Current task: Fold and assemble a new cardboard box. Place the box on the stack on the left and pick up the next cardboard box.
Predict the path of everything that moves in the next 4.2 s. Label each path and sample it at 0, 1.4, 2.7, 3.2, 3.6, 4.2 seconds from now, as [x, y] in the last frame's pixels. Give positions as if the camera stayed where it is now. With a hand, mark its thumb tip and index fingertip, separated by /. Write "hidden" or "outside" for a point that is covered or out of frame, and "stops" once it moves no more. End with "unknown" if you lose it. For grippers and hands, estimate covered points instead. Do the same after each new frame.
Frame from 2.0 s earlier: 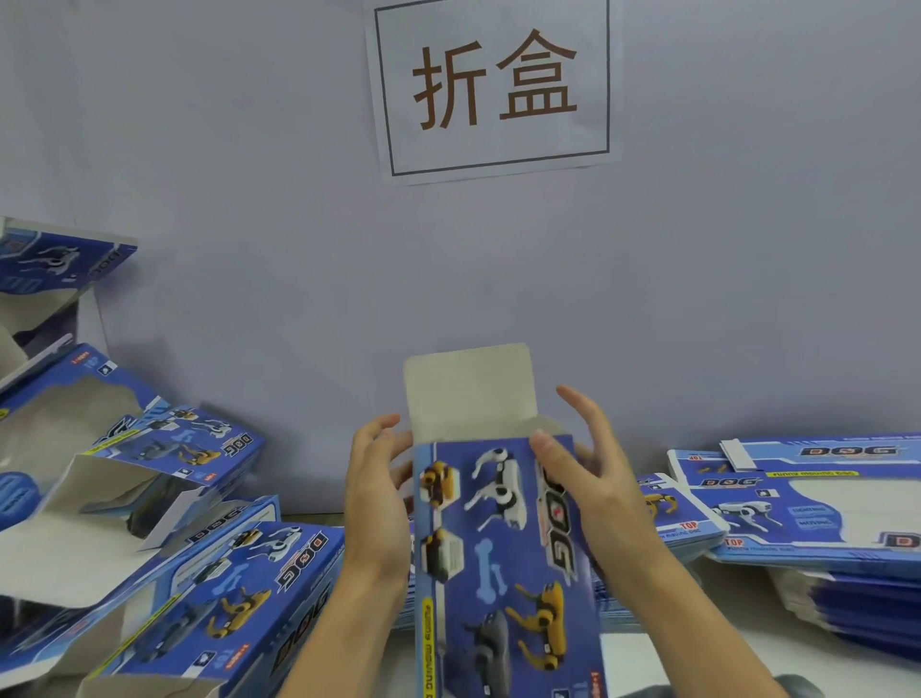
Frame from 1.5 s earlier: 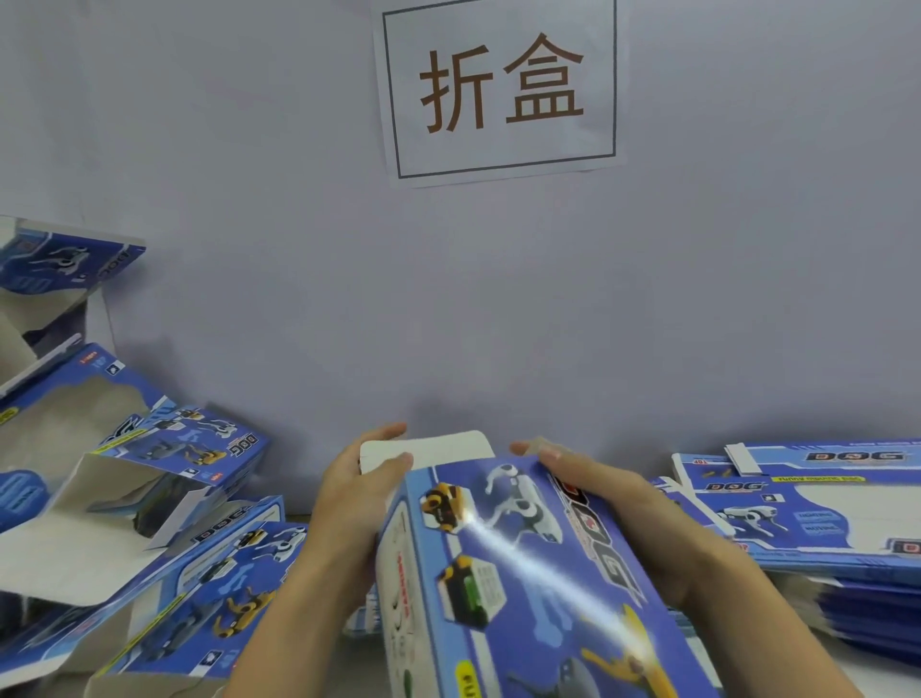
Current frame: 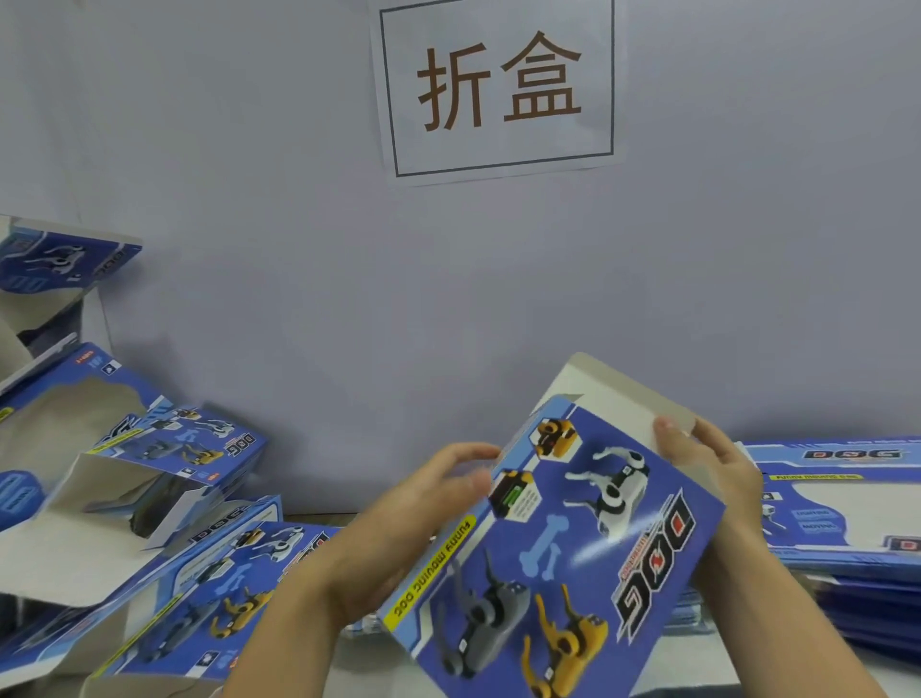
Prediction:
blue robot dog toy box: [561, 540] [517, 442] [522, 415] [438, 345] [347, 380] [191, 441]
left hand: [510, 478]/[504, 459] [448, 421]/[443, 392] [456, 420]/[445, 411] [373, 402]/[392, 387] unknown
right hand: [657, 417]/[662, 413] [563, 421]/[529, 423] [573, 431]/[534, 407] [630, 446]/[589, 431] unknown

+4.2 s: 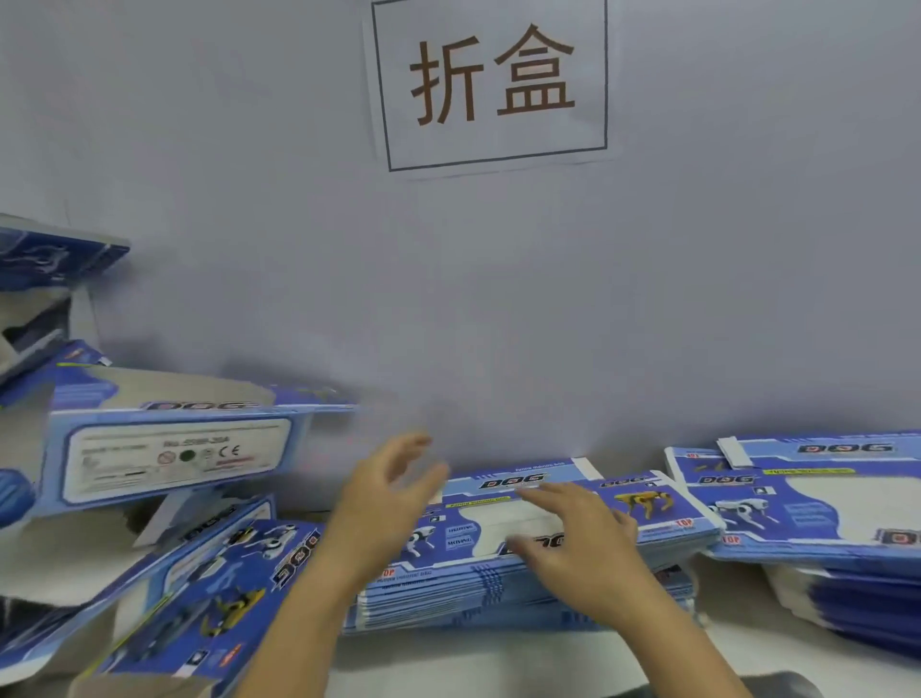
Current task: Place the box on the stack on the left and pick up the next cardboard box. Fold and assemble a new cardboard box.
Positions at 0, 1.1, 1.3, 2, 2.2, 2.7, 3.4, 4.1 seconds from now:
blue robot dog toy box: [180, 439] [213, 545] [218, 539] [497, 416] [460, 471] [19, 267] [8, 247] [8, 247]
blue robot dog toy box: [525, 528] [525, 528] [525, 528] [525, 528] [525, 528] [525, 528] [526, 533] [500, 370]
left hand: [443, 461]/[441, 433] [353, 511]/[342, 449] [332, 471]/[345, 451] [500, 471]/[445, 383] [417, 519]/[458, 447] [289, 370]/[295, 344] [495, 554]/[483, 517] [415, 390]/[355, 358]
right hand: [506, 532]/[510, 488] [517, 527]/[520, 525] [517, 514]/[516, 495] [576, 416]/[520, 424] [672, 439]/[618, 433] [597, 466]/[572, 453] [508, 545]/[497, 522] [627, 330]/[604, 366]

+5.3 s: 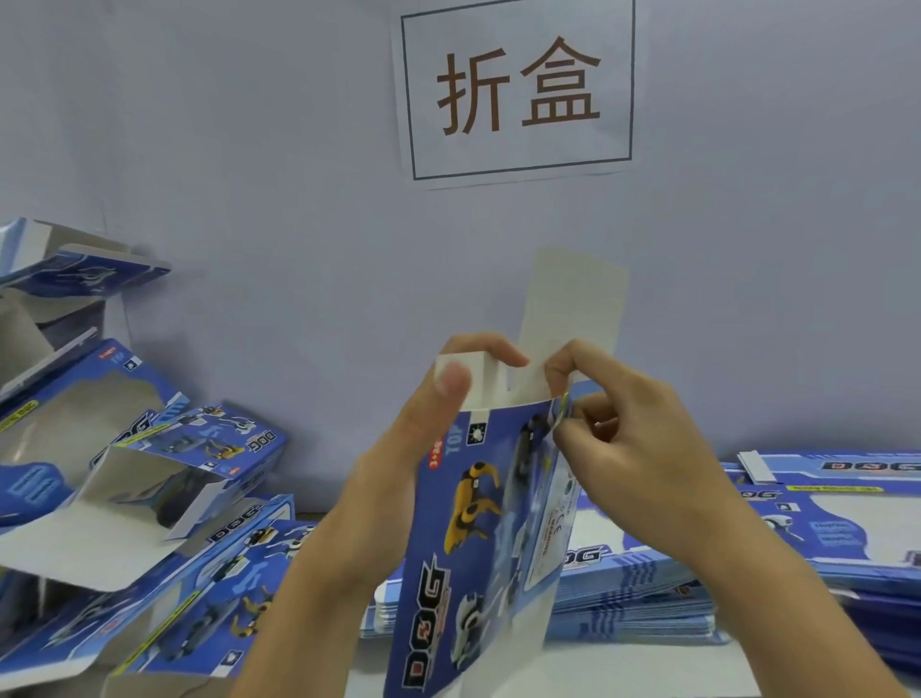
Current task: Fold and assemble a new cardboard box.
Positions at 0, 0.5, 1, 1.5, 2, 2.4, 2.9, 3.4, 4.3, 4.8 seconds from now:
blue robot dog toy box: [489, 525] [485, 534] [468, 545] [525, 538] [555, 504] [522, 453] [523, 481] [543, 486] [519, 497] [512, 497]
left hand: [486, 374]/[524, 371] [481, 374]/[484, 373] unknown
right hand: [572, 421]/[550, 403] [577, 413]/[560, 411] [583, 411]/[527, 421] [582, 421]/[558, 410] [591, 377]/[622, 298] [612, 374]/[609, 367] [562, 391]/[598, 330] [567, 382]/[582, 335] [549, 403]/[556, 365] [559, 374]/[525, 381]

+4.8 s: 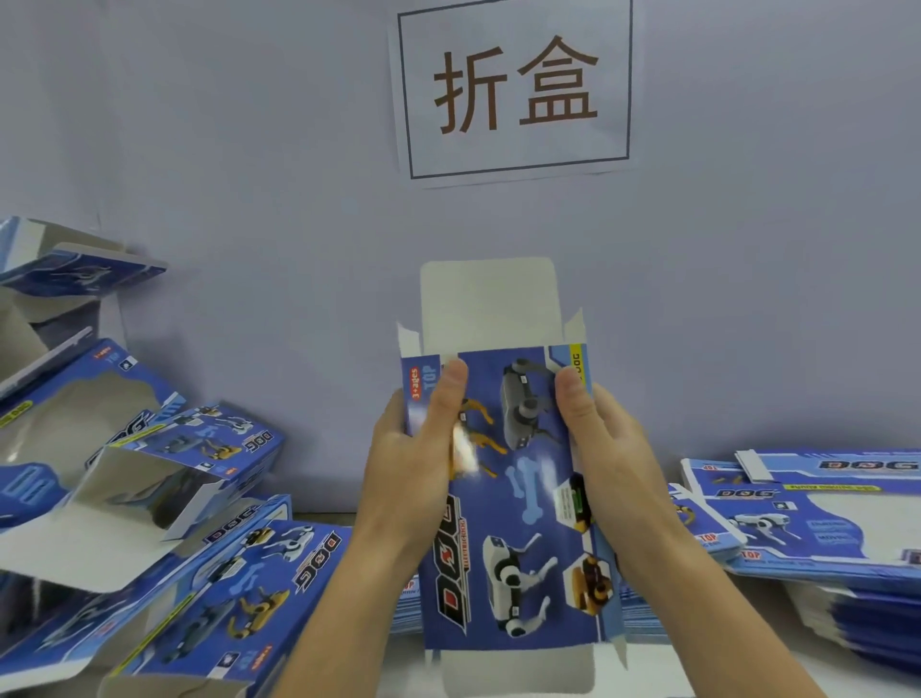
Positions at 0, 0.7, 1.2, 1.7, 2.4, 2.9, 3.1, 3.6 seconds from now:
blue robot dog toy box: [509, 496] [510, 497] [527, 504] [501, 518] [512, 534] stops
left hand: [457, 374]/[474, 407] [437, 360]/[471, 412] [471, 367]/[461, 323] [480, 359]/[457, 338] [453, 347]/[466, 353] [438, 351]/[466, 334] [424, 338]/[467, 388] [407, 347]/[467, 375]
right hand: [557, 373]/[523, 380] [577, 376]/[526, 388] [590, 379]/[566, 368] [557, 383]/[561, 327] [553, 395]/[523, 357] [574, 388]/[569, 331] [569, 386]/[566, 345] [564, 384]/[537, 370]

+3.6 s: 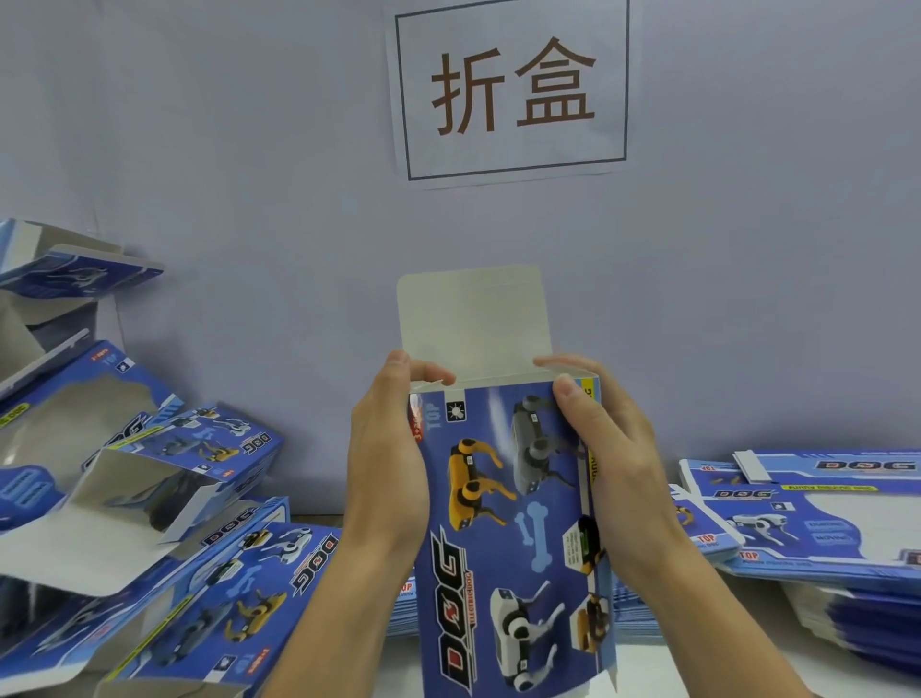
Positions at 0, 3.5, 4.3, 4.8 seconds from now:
blue robot dog toy box: [509, 533] [517, 590] [528, 594] [511, 576]
left hand: [404, 349]/[464, 377] [474, 441]/[474, 425] unknown
right hand: [561, 386]/[534, 372] [549, 441]/[533, 449] [552, 454]/[541, 438] [590, 426]/[586, 404]

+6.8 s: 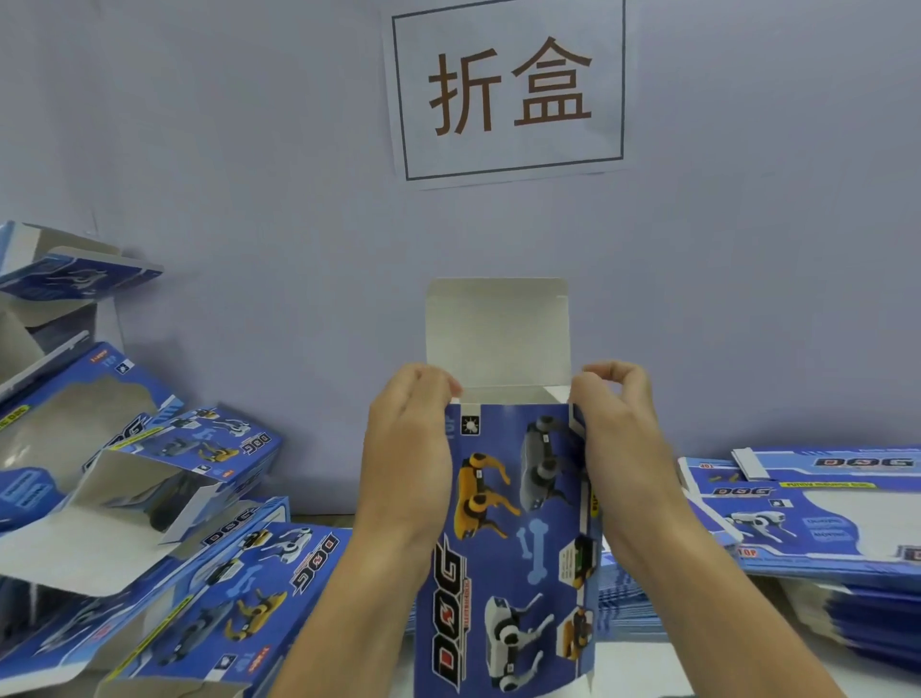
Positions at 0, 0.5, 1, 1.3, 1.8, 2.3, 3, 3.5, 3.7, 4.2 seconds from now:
blue robot dog toy box: [508, 540] [504, 536] [509, 531] [509, 539] [511, 538] [515, 545] [497, 531] [500, 529] [504, 529] [436, 452]
left hand: [441, 383]/[459, 403] [408, 366]/[457, 386] [462, 363]/[463, 376] [461, 379]/[465, 388] [467, 378]/[484, 383] [476, 377]/[503, 397] [456, 366]/[474, 370] [494, 404]/[481, 389] [494, 400]/[485, 395] [352, 351]/[340, 348]
right hand: [572, 395]/[565, 377] [578, 383]/[532, 389] [546, 370]/[536, 378] [530, 387]/[538, 388] [555, 386]/[556, 397] [568, 405]/[572, 411] [521, 405]/[528, 352] [535, 407]/[534, 393] [538, 405]/[538, 400] [520, 371]/[523, 379]

